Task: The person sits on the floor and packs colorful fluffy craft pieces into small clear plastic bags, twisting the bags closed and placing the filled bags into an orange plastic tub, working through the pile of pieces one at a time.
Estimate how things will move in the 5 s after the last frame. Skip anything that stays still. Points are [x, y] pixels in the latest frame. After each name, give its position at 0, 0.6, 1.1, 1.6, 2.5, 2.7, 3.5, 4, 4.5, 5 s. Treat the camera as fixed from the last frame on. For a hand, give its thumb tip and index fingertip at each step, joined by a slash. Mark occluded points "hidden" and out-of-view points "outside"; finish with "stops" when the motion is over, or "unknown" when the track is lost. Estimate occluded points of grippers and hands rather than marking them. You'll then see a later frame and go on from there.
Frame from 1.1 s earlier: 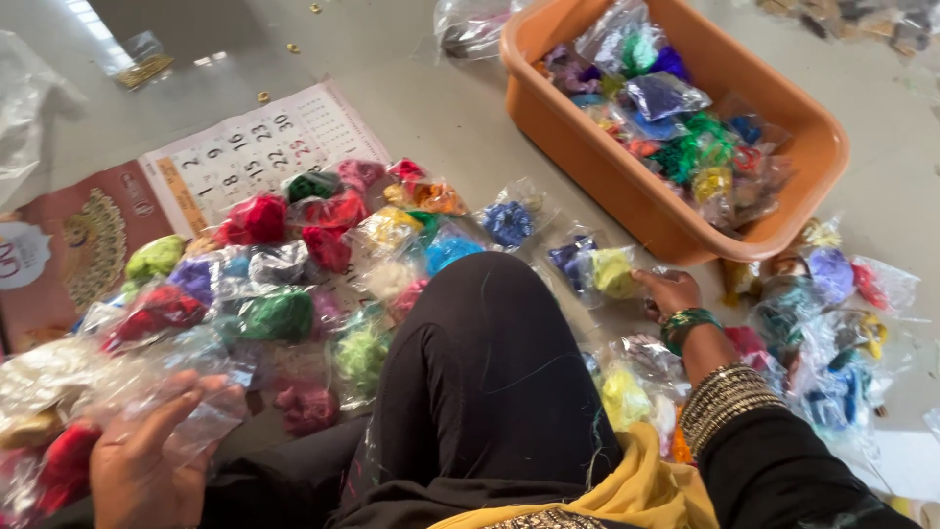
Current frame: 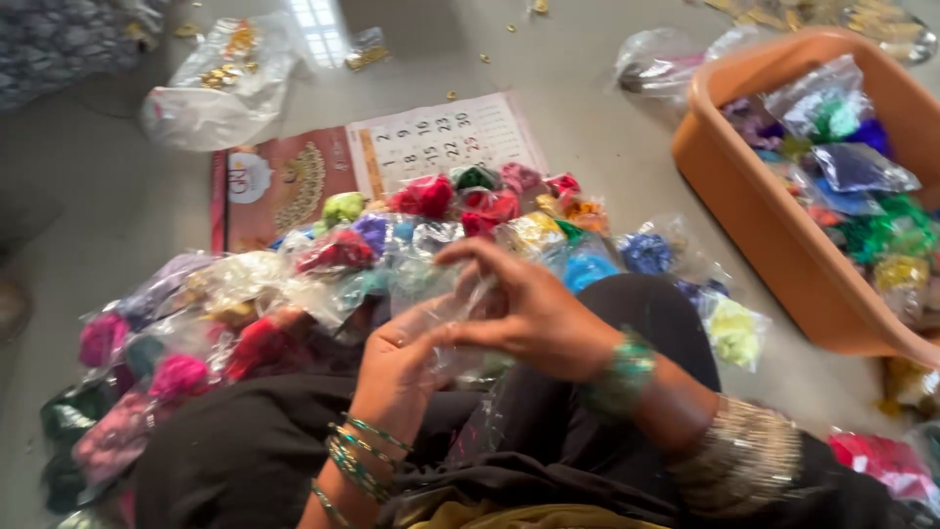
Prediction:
bunch of empty clear plastic bags: [448, 301] [460, 330] [99, 344] [118, 329] [135, 324] [146, 322] [156, 323] [165, 313] [169, 321] [185, 313]
clear zip bag: [326, 297] [326, 297] [326, 297] [350, 222] [301, 260] [318, 270] stops
bag of red fluff: [488, 213] [488, 213] [488, 213] [488, 213] [488, 213] [488, 213] [478, 216] [447, 204] [433, 179] [433, 179]
bag of orange fluff: [582, 212] [582, 212] [582, 212] [582, 212] [582, 212] [582, 212] [582, 212] [582, 212] [582, 212] [551, 183]
bag of bright blue fluff: [587, 270] [587, 270] [587, 270] [587, 270] [587, 270] [587, 270] [587, 270] [587, 270] [587, 270] [569, 260]
bag of periwinkle blue fluff: [646, 253] [646, 253] [646, 253] [646, 253] [646, 253] [646, 253] [646, 253] [646, 253] [646, 253] [592, 226]
small bag of crimson fluff: [562, 185] [562, 185] [562, 185] [562, 185] [562, 185] [562, 185] [562, 185] [562, 185] [562, 185] [563, 159]
left hand: [444, 327]/[456, 301] [468, 372]/[476, 353] [144, 350]/[127, 335] [163, 337]/[148, 322] [171, 336]/[162, 317] [180, 337]/[169, 319] [188, 332]/[183, 310] [193, 331]/[193, 311] [205, 332]/[200, 316] [210, 327]/[205, 312]
right hand: [454, 349]/[435, 274] [469, 335]/[453, 307] [363, 346]/[307, 246] [386, 225]/[381, 223] [329, 279]/[313, 240] [401, 190]/[400, 162] [489, 249]/[470, 191] [473, 220]/[451, 166] [653, 294]/[670, 216] [587, 285]/[586, 199]

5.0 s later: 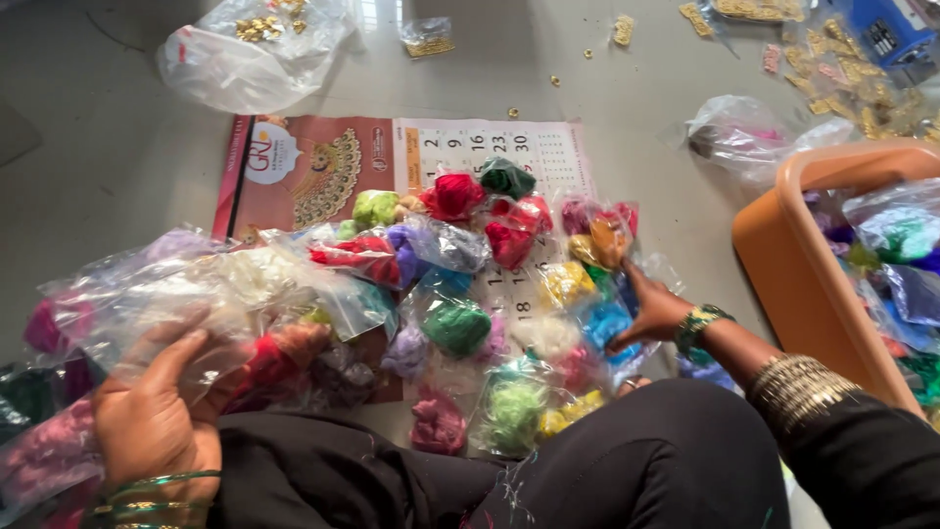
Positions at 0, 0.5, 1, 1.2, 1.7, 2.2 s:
bag of light green fluff: [515, 410] [515, 410] [515, 410] [516, 421] [480, 290] [455, 260]
bag of orange fluff: [608, 240] [555, 194] [547, 204] stops
bag of bright blue fluff: [609, 329] [562, 279] [563, 301] stops
bag of periwinkle blue fluff: [634, 291] [611, 274] [583, 254] [583, 254] hidden hidden
bag of golden yellow fluff: [567, 284] [521, 248] stops
left hand: [197, 339]/[195, 318] [207, 331]/[210, 309] [214, 329]/[219, 309] [205, 333]/[208, 313] [203, 337]/[206, 319] [220, 330]/[224, 310]
right hand: [613, 351]/[628, 256] [578, 305]/[578, 212] [523, 417]/[486, 350] [523, 412]/[507, 371] [510, 273]/[514, 274] [536, 218]/[533, 217]

